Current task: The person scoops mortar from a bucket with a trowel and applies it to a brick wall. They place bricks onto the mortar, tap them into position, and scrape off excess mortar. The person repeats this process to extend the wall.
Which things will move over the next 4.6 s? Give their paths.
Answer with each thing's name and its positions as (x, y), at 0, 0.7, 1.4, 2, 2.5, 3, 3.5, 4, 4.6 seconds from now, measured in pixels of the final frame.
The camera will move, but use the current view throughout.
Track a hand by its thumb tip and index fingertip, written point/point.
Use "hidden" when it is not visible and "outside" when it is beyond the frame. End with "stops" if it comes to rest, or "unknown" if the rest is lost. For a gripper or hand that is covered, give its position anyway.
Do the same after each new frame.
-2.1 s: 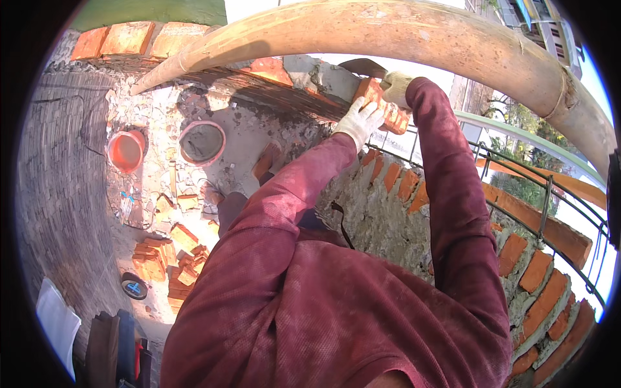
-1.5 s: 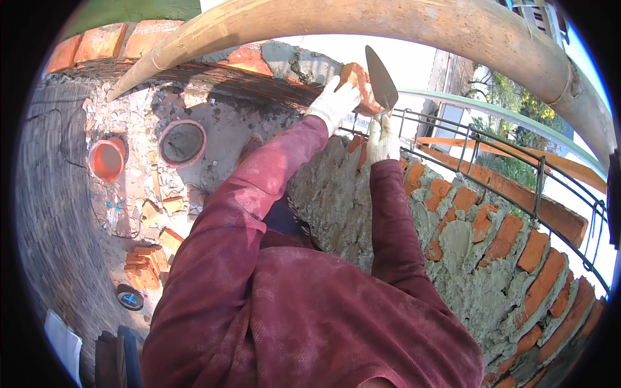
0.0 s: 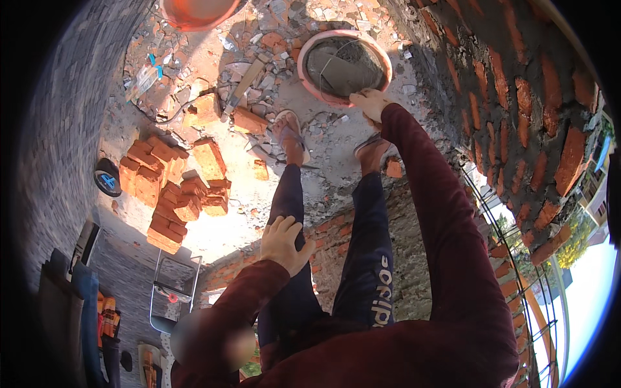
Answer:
steel trowel with wooden handle: (351, 80) (347, 78) (377, 121) (574, 205) (554, 227) (555, 196) (539, 220) (556, 219) (373, 63)
left hand: (310, 242)/(299, 225) (305, 244)/(295, 228) (295, 237)/(286, 219) (307, 249)/(290, 219) (318, 253)/(303, 234) (350, 253)/(336, 225) (334, 247)/(318, 221) (354, 250)/(340, 221) (318, 248)/(307, 227)
right hand: (354, 99)/(356, 104) (352, 104)/(353, 97) (400, 160)/(399, 155) (554, 241)/(562, 233) (533, 254)/(519, 246) (531, 231)/(534, 223) (515, 258)/(516, 249) (538, 239)/(529, 237) (410, 105)/(412, 94)

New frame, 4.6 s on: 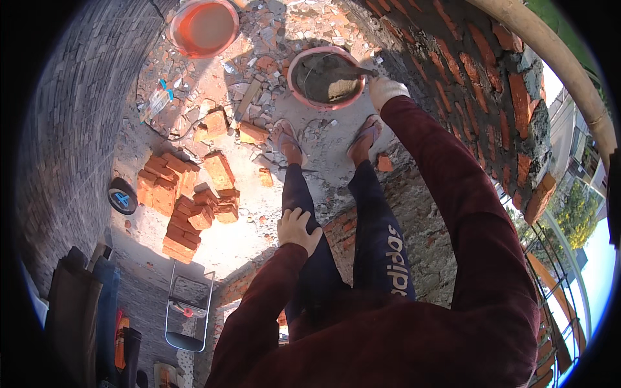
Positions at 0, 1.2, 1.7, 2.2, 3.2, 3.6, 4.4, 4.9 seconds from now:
steel trowel with wooden handle: (345, 71) (388, 128) (551, 131) (545, 126) (531, 165) (513, 98) (543, 111) (546, 155)
left hand: (320, 231)/(309, 214) (305, 212)/(292, 193) (302, 201)/(282, 176) (259, 200)/(248, 183) (285, 174)/(274, 156) (301, 190)/(289, 166) (344, 171)/(327, 148) (341, 198)/(324, 180)
right hand: (380, 99)/(381, 90) (412, 171)/(409, 162) (536, 167)/(538, 161) (534, 157)/(516, 157) (521, 188)/(506, 187) (502, 140)/(499, 133) (538, 137)/(539, 127) (537, 168)/(533, 159)

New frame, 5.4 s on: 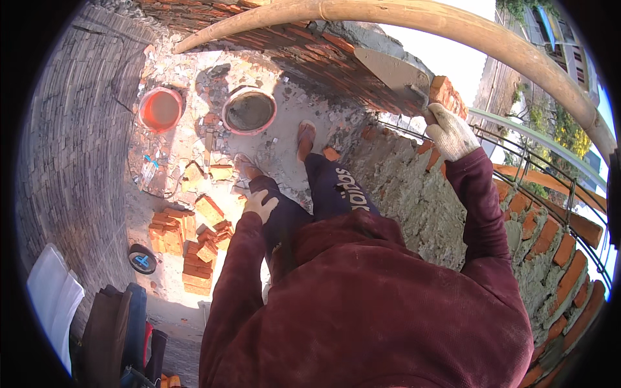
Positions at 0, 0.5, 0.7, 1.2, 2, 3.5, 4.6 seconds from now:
steel trowel with wooden handle: (398, 76) (252, 95) (262, 110) (258, 114) (374, 55) (327, 42) (368, 66)
left hand: (276, 201)/(266, 191) (275, 219)/(266, 211) (274, 221)/(266, 213) (272, 222)/(265, 213) (258, 206)/(243, 198) (199, 191)/(194, 186) (209, 214)/(202, 203)
right hand: (424, 123)/(421, 111) (271, 96)/(273, 94) (276, 109)/(279, 109) (273, 126)/(273, 123) (385, 93)/(391, 88) (318, 71)/(316, 74) (374, 104)/(374, 98)

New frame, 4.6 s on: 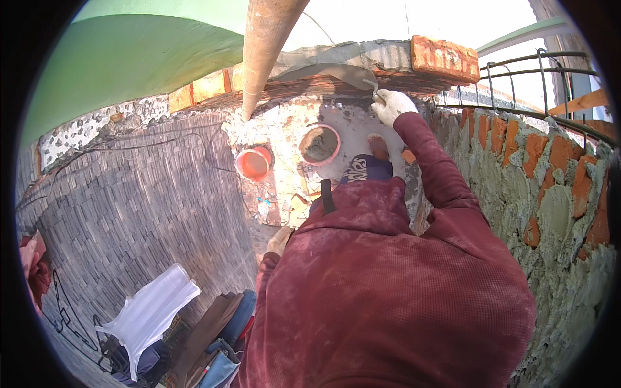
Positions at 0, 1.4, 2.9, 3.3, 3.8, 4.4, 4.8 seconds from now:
steel trowel with wooden handle: (349, 77) (394, 84) hidden (362, 28) (324, 85) (332, 139) (325, 144)
left hand: (288, 232)/(285, 225) (304, 211)/(302, 205) (292, 216)/(291, 212) (111, 43)/(71, 61) unknown
right hand: (374, 106)/(376, 98) (411, 121)/(416, 114) (320, 68)/(318, 64) (383, 69)/(384, 63) (343, 108)/(350, 106) (348, 144)/(351, 143) (329, 140)/(331, 136)

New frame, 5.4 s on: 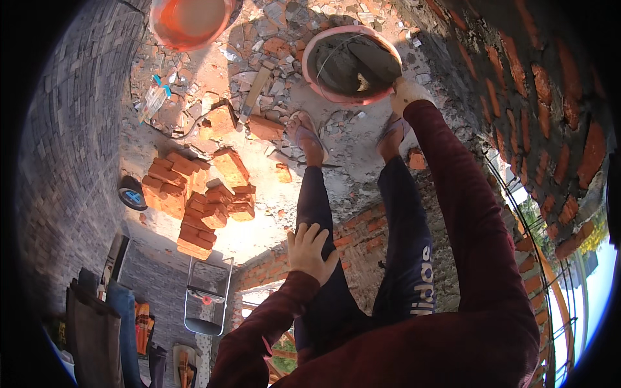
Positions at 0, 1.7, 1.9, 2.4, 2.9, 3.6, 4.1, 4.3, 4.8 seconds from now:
steel trowel with wooden handle: (375, 70) hidden (603, 202) (584, 203) (571, 219) (572, 224) (576, 167) (593, 139) hidden
right hand: (390, 95)/(393, 90) (584, 234)/(590, 222) (579, 246)/(580, 234) (566, 250)/(559, 246) (555, 261)/(548, 258) (555, 261)/(548, 256) (553, 234)/(544, 217) (557, 247)/(554, 224) unknown

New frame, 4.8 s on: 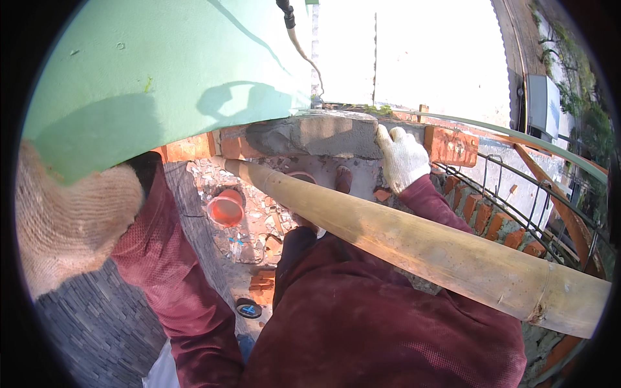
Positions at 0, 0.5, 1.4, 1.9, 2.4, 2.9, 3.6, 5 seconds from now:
steel trowel with wooden handle: (351, 117) (385, 121) (352, 161) (430, 165) (421, 160) (388, 144) (331, 191) (320, 260)
orange clay brick: hidden hidden hidden hidden hidden (292, 264) (292, 264) (303, 245)
left hand: (81, 182)/(80, 177) (83, 202)/(82, 201) (80, 190)/(71, 187) (95, 186)/(80, 180) (103, 176)/(80, 169) (210, 240)/(187, 220) (319, 271)/(304, 277) (282, 298)/(294, 270)
right hand: (389, 151)/(381, 127) (415, 146)/(415, 137) (377, 193)/(376, 178) (453, 201)/(454, 182) (451, 208)/(452, 186) (406, 178)/(408, 159) (350, 212)/(353, 210) (322, 297)/(324, 285)

